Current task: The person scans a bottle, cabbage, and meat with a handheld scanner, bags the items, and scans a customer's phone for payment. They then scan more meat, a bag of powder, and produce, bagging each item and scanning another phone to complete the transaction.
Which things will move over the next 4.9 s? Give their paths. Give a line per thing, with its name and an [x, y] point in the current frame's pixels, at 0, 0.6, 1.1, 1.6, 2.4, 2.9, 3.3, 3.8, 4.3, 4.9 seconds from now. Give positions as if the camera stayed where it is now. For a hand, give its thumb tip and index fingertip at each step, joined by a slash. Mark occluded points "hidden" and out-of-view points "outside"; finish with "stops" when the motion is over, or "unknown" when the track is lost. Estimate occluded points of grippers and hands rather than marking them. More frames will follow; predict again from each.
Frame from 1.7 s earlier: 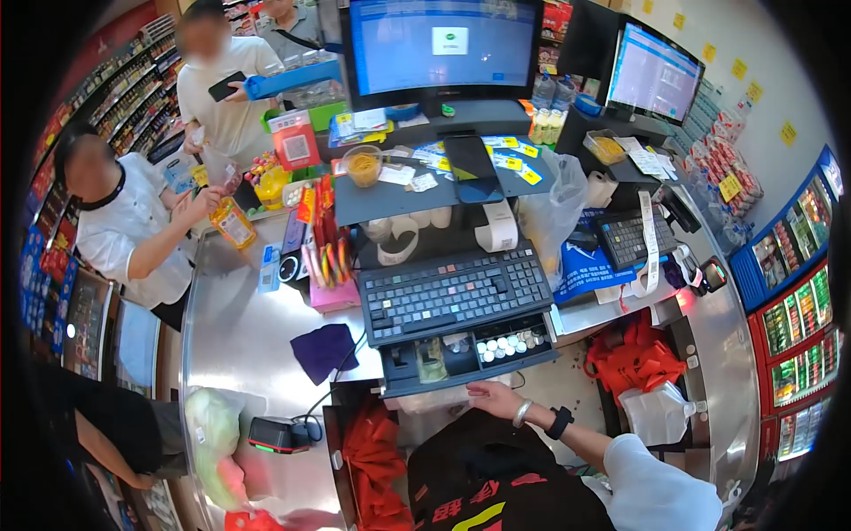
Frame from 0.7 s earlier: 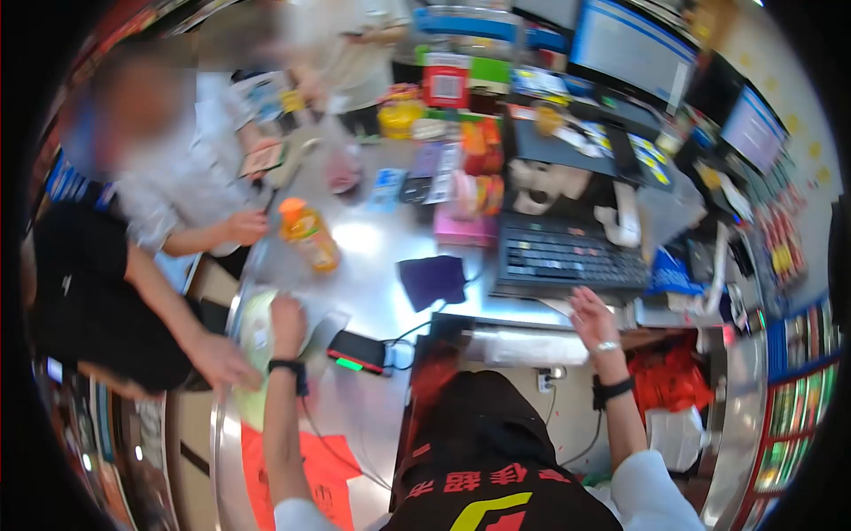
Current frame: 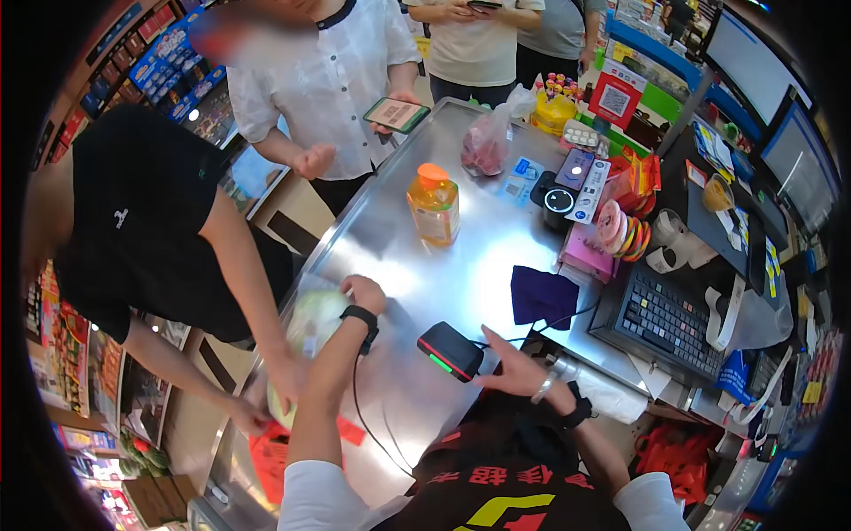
black handheld barcode scanner: [449, 350] [454, 338] [453, 287] [463, 312] stops
yellow bottle with orange cap: [433, 206] [437, 207] [401, 292] [341, 289] [330, 282] stops
bagged cabbage: [308, 339] [292, 416] stops
clear plastic carrier bag: hidden hidden hidden hidden hidden [598, 393] [592, 393] [622, 396] [592, 402] [525, 380]
left hand: [371, 297]/[363, 295] [452, 187]/[442, 180] [377, 258]/[363, 265] [325, 260]/[317, 256] [433, 360]/[424, 338] [476, 383]/[480, 373] [481, 391]/[487, 383] [552, 409]/[555, 399] [534, 394]/[545, 399] [545, 402]/[548, 406]
right hand: [479, 381]/[488, 327] [459, 369]/[475, 315] [444, 318]/[477, 277] [472, 352]/[481, 298] [598, 399]/[601, 395] [604, 386]/[613, 382] [621, 388]/[622, 387] [688, 387]/[675, 390] [674, 384]/[662, 389] [581, 413]/[585, 394]

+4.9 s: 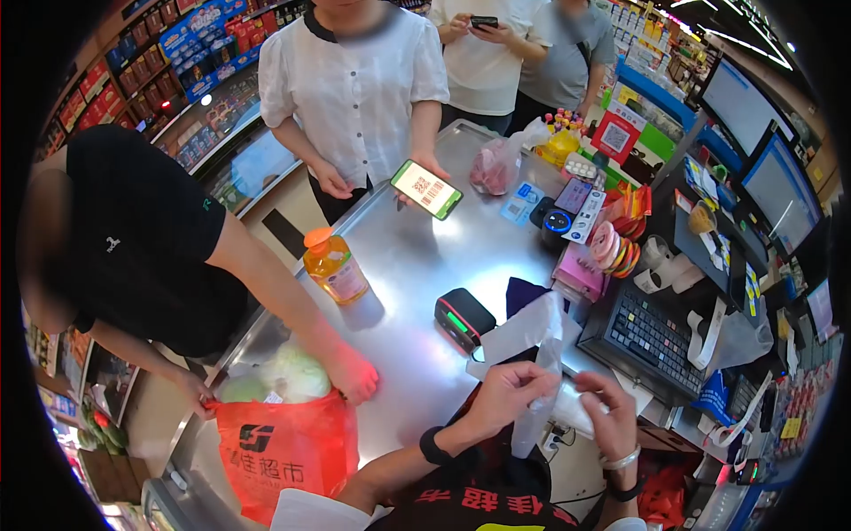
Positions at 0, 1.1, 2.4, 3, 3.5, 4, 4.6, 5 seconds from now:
black handheld barcode scanner: [464, 319] hidden [472, 220] [450, 180] [472, 278] [462, 317] stops
clear plastic carrier bag: [532, 358] [417, 303] [312, 293] [282, 285] [310, 279] [433, 237] [419, 219] [419, 219]
left hand: [551, 379]/[552, 385] [422, 330]/[423, 341] [298, 326]/[297, 337] [241, 298]/[242, 300] [258, 289]/[248, 283] [371, 235]/[361, 210] [487, 206]/[486, 189] [522, 175]/[522, 160]
right hand: [583, 394]/[586, 377] [449, 328]/[450, 325] [462, 236]/[489, 207] [439, 207]/[458, 163] [470, 293]/[490, 269] [494, 343]/[498, 311] [591, 382]/[594, 372] [615, 360]/[610, 360]

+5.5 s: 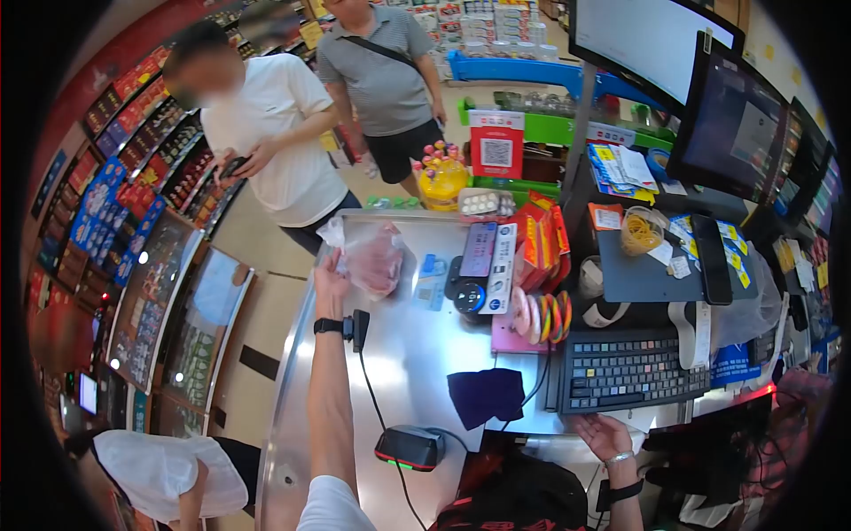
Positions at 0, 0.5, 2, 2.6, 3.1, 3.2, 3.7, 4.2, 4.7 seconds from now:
black handheld barcode scanner: [410, 447] [410, 447] [410, 447] [388, 467] [405, 446] stops
bag of red meat: [372, 262] [322, 427] [367, 521] [385, 511] outside outside outside outside outside
left hand: [327, 255]/[335, 250] [272, 450]/[279, 439] outside/[339, 520] outside/[360, 517] outside outside outside outside [425, 501]/[395, 485]
right hand: [601, 416]/[591, 412] [598, 422]/[597, 421] [447, 488]/[452, 430] [400, 497]/[393, 460] [418, 482]/[416, 438] [419, 482]/[413, 439] [573, 463]/[572, 459] [586, 443]/[593, 437] [591, 443]/[594, 435]

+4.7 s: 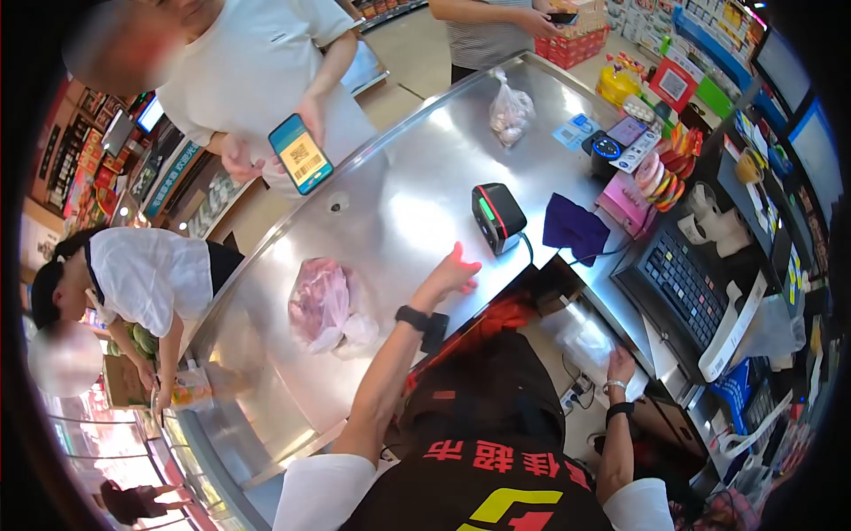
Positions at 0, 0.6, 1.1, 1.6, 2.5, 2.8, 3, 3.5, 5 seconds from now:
clear plastic carrier bag: [592, 348] [589, 343] [632, 328] [642, 339] [619, 316] [605, 289] [581, 280] [610, 280] [593, 247]
left hand: [482, 266]/[456, 243] [493, 254]/[487, 246] [537, 336]/[533, 338] [602, 327]/[606, 332] [606, 294]/[600, 304] [583, 278]/[593, 290] [570, 279]/[571, 288] [593, 282]/[596, 291] [584, 272]/[581, 278]
right hand: [613, 352]/[618, 348] [611, 351]/[616, 348] [655, 343]/[651, 347] [699, 347]/[686, 357] [655, 331]/[664, 321] [592, 304]/[598, 295] [584, 298]/[588, 290] [600, 299]/[601, 293] [600, 270]/[599, 269]

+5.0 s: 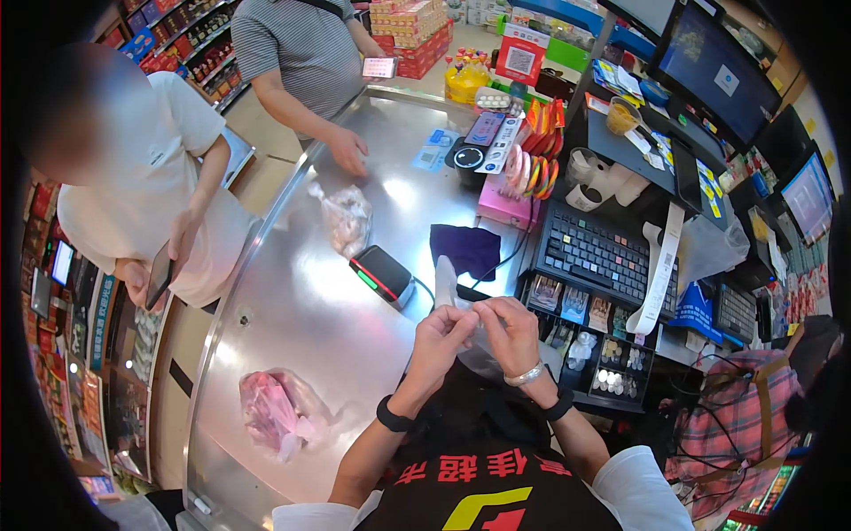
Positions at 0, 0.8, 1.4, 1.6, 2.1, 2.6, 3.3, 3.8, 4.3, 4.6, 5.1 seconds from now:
black handheld barcode scanner: [382, 275] [382, 275] [382, 275] [382, 275] [382, 275] [382, 275] [382, 275] [387, 220] [392, 214] [411, 205] [389, 252]
bag of red meat: [277, 412] [277, 412] [277, 412] [277, 412] [252, 405] [241, 376] [199, 277] stops
small knotted bag of garlic: [346, 219] [346, 219] [346, 219] [346, 219] [346, 219] [346, 219] [346, 219] [340, 246] [339, 254] [285, 279] [269, 289]
clear plastic carrier bag: [455, 312] [260, 330] [246, 348] [226, 339] [208, 310] [202, 353] [182, 250] stops
left hand: [470, 316]/[471, 322] [213, 357]/[217, 358] [298, 359]/[291, 350] [240, 381]/[218, 383] [251, 429]/[239, 411] [205, 375]/[206, 365] [269, 290]/[252, 277] [325, 234]/[326, 246] [309, 242]/[315, 250] [270, 261]/[270, 271] [343, 318]/[318, 301]
right hand: [484, 309]/[484, 307] [428, 278]/[419, 284] [329, 330]/[314, 318] [317, 287]/[306, 278] [280, 303]/[277, 277] [273, 335]/[276, 319] [377, 299]/[392, 239] [378, 248]/[400, 208] [381, 233]/[409, 203] [398, 219]/[427, 196] [392, 279]/[413, 232]

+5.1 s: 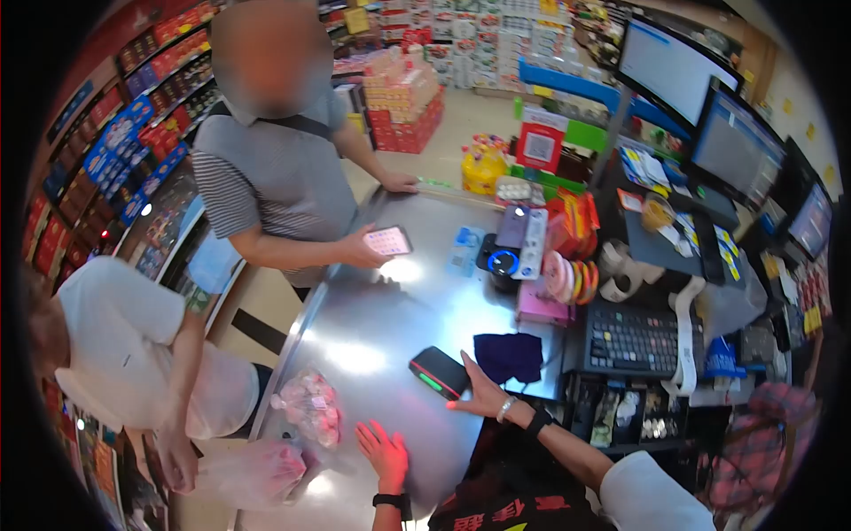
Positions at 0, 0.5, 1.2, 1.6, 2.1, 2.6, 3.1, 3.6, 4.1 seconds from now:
cash register drawer: [628, 414] [628, 414] [635, 394] [635, 383] stops
right hand: [452, 405]/[465, 355] [553, 473]/[550, 463] [586, 416]/[588, 417] [589, 412]/[589, 407] [636, 433]/[636, 428] [603, 430]/[609, 423] [597, 430]/[608, 413] [606, 429]/[607, 421] [609, 428]/[612, 430]

